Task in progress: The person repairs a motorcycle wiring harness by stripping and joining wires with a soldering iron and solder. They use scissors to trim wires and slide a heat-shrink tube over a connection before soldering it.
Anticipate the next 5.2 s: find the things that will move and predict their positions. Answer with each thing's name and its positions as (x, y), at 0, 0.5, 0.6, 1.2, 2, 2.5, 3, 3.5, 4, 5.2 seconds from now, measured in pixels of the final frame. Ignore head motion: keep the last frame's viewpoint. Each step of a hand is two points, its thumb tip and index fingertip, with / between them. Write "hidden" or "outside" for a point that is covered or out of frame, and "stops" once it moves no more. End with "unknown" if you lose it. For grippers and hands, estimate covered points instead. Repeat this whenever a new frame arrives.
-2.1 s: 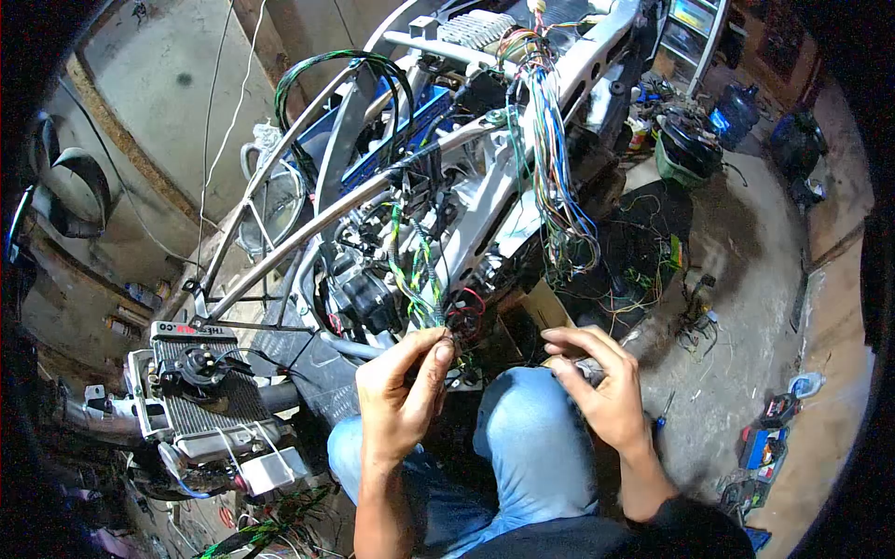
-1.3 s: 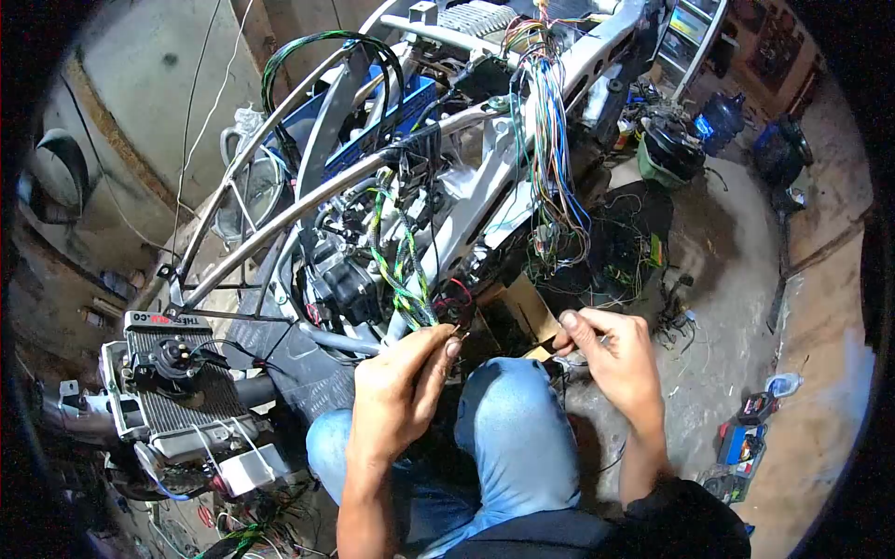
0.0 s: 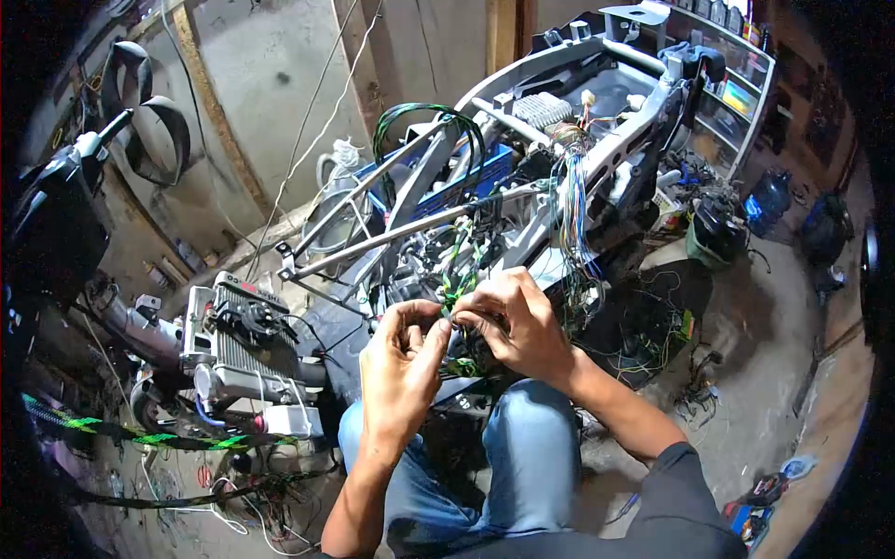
green and black braided wiring harness: (456, 286) (456, 286) (456, 286) (496, 304) (514, 257) (518, 258) (518, 257) (517, 256) (519, 258) (495, 312)
left hand: (445, 323)/(438, 320) (453, 342)/(447, 339) (454, 335)/(455, 341) (469, 261)/(482, 270) (458, 244)/(467, 261) (465, 252)/(469, 250) (466, 254)/(468, 249) (465, 249)/(468, 245) (465, 249)/(466, 246) (467, 251)/(466, 254)
right hand: (468, 317)/(479, 294) (480, 333)/(478, 320) (479, 333)/(481, 315) (494, 252)/(501, 246) (504, 228)/(462, 195) (512, 225)/(460, 181) (510, 221)/(469, 185) (507, 219)/(469, 185) (512, 220)/(472, 186) (518, 224)/(462, 189)

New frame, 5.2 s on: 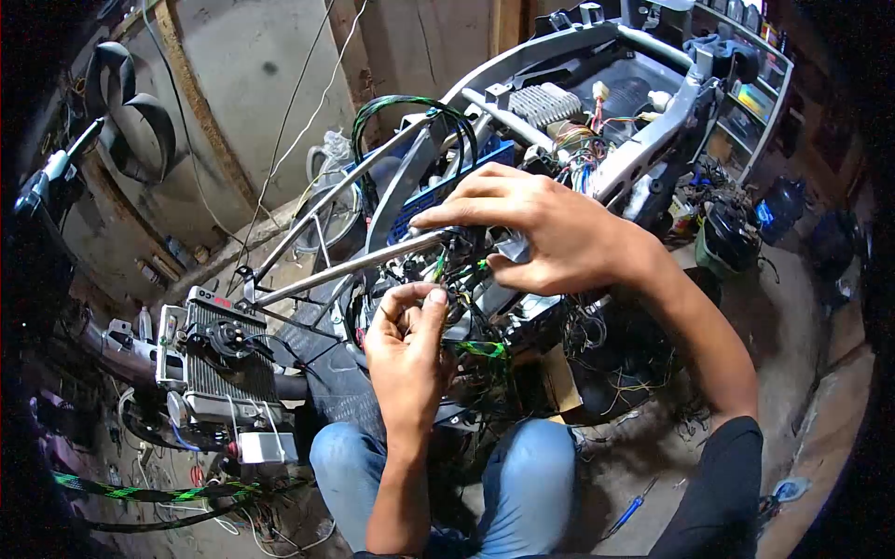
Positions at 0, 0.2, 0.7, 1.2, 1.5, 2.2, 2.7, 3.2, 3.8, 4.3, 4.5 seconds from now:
blue-handled soldering iron: (635, 506) (635, 506) (635, 506) (635, 506) (635, 506) (652, 492) (648, 487) (685, 354) (725, 291) (777, 287) (801, 321)
green and black braided wiring harness: (478, 348) (472, 357) (436, 297) stops
left hand: (438, 293)/(438, 295) (428, 307)/(430, 312) (452, 458)/(454, 430) (465, 506)/(461, 504) (445, 504)/(439, 490) (340, 433)/(347, 400) (353, 377)/(360, 391) (413, 332)/(412, 342) (388, 323)/(401, 324) (415, 329)/(417, 345) (426, 330)/(430, 343)
right hand: (504, 261)/(428, 219) (503, 255)/(437, 215) (443, 455)/(428, 426) (443, 499)/(441, 479) (466, 501)/(463, 478) (644, 488)/(653, 489) (638, 500)/(646, 498) (678, 387)/(684, 351) (791, 242)/(779, 239) (764, 355)/(804, 302) (779, 462)/(817, 340)

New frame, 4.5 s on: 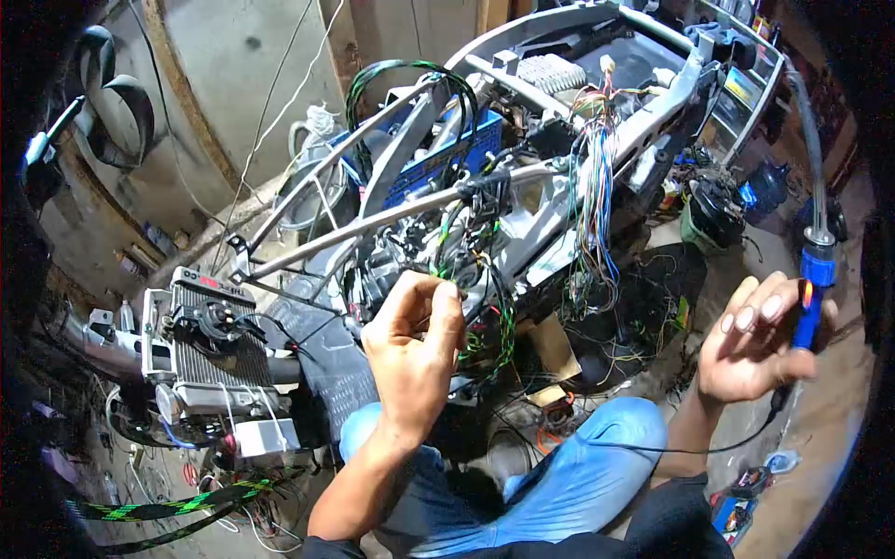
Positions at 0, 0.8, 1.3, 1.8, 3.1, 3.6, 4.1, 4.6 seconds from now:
blue-handled soldering iron: (818, 266) (612, 313) (611, 301) (631, 290) (600, 301) stops
left hand: (453, 290)/(456, 305) (450, 279)/(448, 286) stops
right hand: (804, 400)/(825, 290) (636, 325)/(644, 294) (627, 322)/(633, 289) (646, 320)/(652, 283) (612, 319)/(621, 285) (604, 326)/(617, 291) (600, 326)/(614, 295) (598, 329)/(611, 297)

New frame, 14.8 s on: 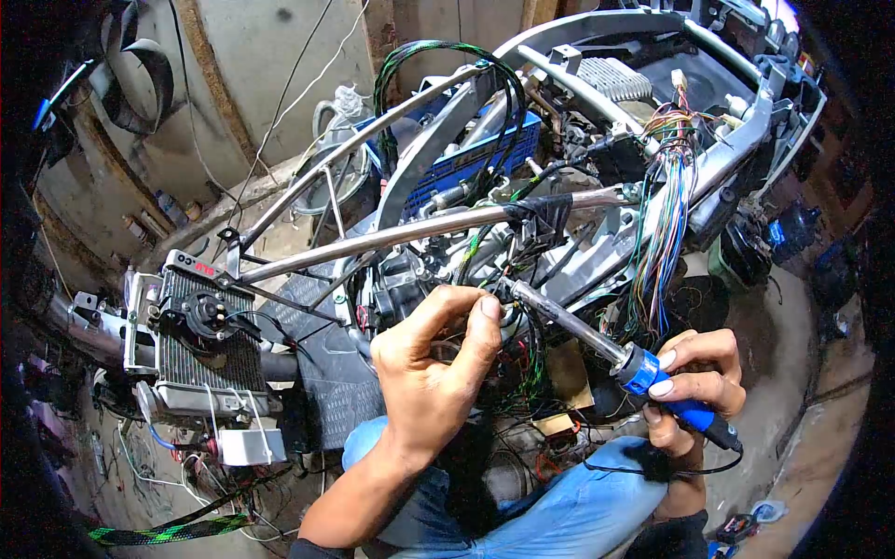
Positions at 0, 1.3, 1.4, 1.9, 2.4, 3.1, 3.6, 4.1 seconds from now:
blue-handled soldering iron: (639, 372) (748, 353) (775, 348) (793, 392) (780, 392) (771, 393) (773, 399) (811, 422)
left hand: (490, 310)/(487, 306) (488, 310)/(485, 312) (487, 311)/(485, 314) (478, 306)/(464, 297) (472, 296)/(457, 307) (471, 311)/(452, 316) (469, 307)/(463, 297) (504, 293)/(490, 283)
right hand: (642, 429)/(657, 392) (741, 406)/(766, 369) (771, 403)/(791, 365) (781, 429)/(792, 397) (772, 428)/(775, 399) (765, 432)/(779, 400) (745, 471)/(771, 430) (780, 472)/(798, 443)

